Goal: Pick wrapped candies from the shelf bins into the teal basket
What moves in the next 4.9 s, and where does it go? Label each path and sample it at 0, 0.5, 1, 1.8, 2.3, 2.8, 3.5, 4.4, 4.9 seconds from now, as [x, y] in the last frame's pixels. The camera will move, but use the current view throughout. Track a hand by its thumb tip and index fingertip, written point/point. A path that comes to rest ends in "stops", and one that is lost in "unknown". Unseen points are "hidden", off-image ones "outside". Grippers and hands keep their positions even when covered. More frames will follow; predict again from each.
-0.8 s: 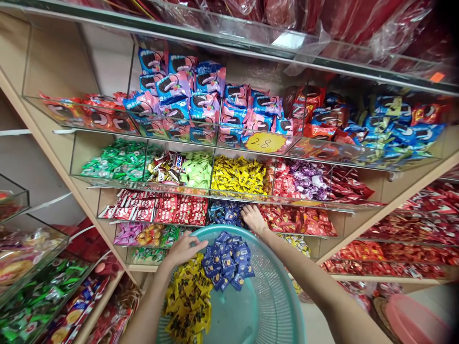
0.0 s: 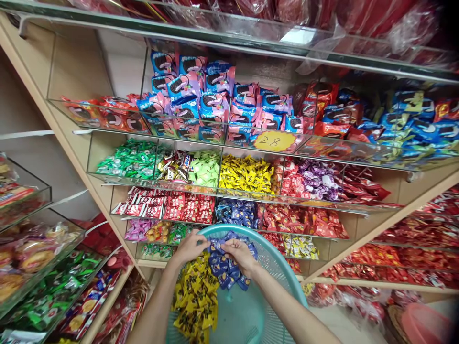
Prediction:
blue wrapped candies: [217, 245] [216, 247] [217, 249] [218, 252] [219, 250] [232, 242] hidden hidden hidden
right hand: [220, 246]/[225, 247] [223, 248]/[227, 250] [224, 245]/[225, 249] [224, 247]/[227, 251] [226, 244]/[229, 249] [239, 240]/[240, 244] [250, 238]/[252, 241] [252, 224]/[253, 227] unknown

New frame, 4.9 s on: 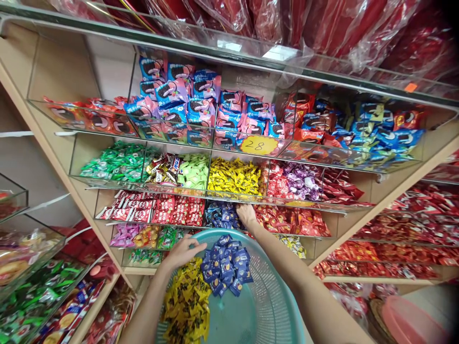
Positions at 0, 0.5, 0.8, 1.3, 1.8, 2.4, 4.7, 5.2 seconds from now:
blue wrapped candies: hidden hidden hidden [232, 222] [207, 248] [206, 250] hidden hidden

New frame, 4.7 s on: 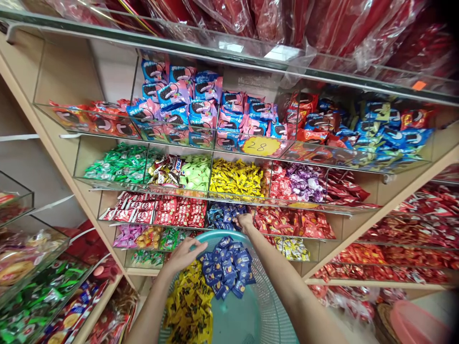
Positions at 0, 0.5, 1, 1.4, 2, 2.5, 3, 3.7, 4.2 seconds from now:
blue wrapped candies: hidden [224, 236] [209, 258] [208, 258] [211, 253] [208, 258] [212, 249] [213, 252] [214, 253]

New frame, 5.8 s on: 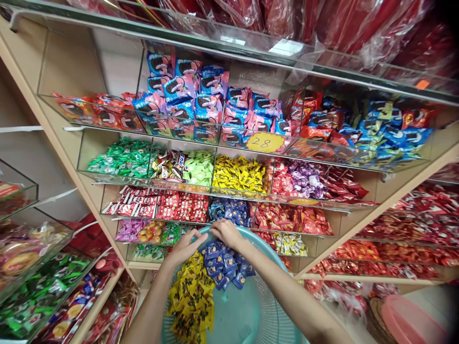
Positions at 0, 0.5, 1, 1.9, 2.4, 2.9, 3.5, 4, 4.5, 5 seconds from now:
blue wrapped candies: hidden hidden hidden [244, 213] [226, 228] [211, 247] [210, 249] [222, 238] hidden hidden
right hand: [211, 229]/[211, 231] [245, 217]/[244, 218] [245, 217]/[242, 218] [246, 216]/[246, 218] [231, 229]/[233, 232] [214, 247]/[218, 252] [214, 249]/[217, 251] [226, 235]/[229, 237] [223, 239]/[216, 243] [215, 227]/[209, 228]

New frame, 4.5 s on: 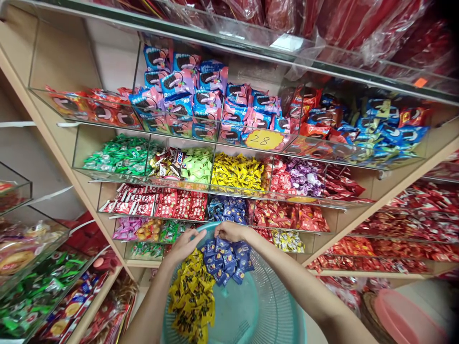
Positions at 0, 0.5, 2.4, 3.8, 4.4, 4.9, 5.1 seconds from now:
blue wrapped candies: hidden hidden [227, 208] [232, 234] [220, 234] hidden hidden
right hand: [221, 236]/[215, 240] [213, 225]/[208, 226] [226, 208]/[230, 205] [230, 228]/[234, 224] [221, 231]/[221, 229] [217, 238]/[217, 239] [219, 234]/[220, 233]

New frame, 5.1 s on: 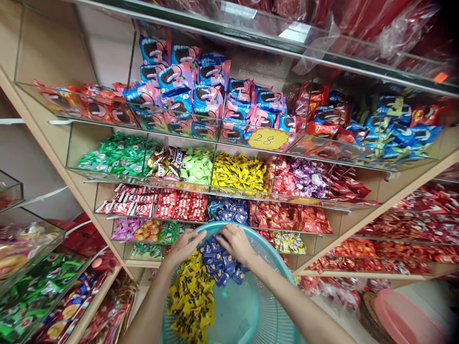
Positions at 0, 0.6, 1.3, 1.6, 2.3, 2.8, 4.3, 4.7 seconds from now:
blue wrapped candies: hidden [237, 212] [237, 211] [230, 218] [222, 220] hidden hidden hidden
right hand: [219, 237]/[220, 235] [239, 217]/[239, 213] [241, 211]/[238, 209] [238, 216]/[236, 207] [227, 227]/[220, 214] [229, 224]/[226, 222] [226, 214]/[229, 211] [228, 213]/[230, 213]

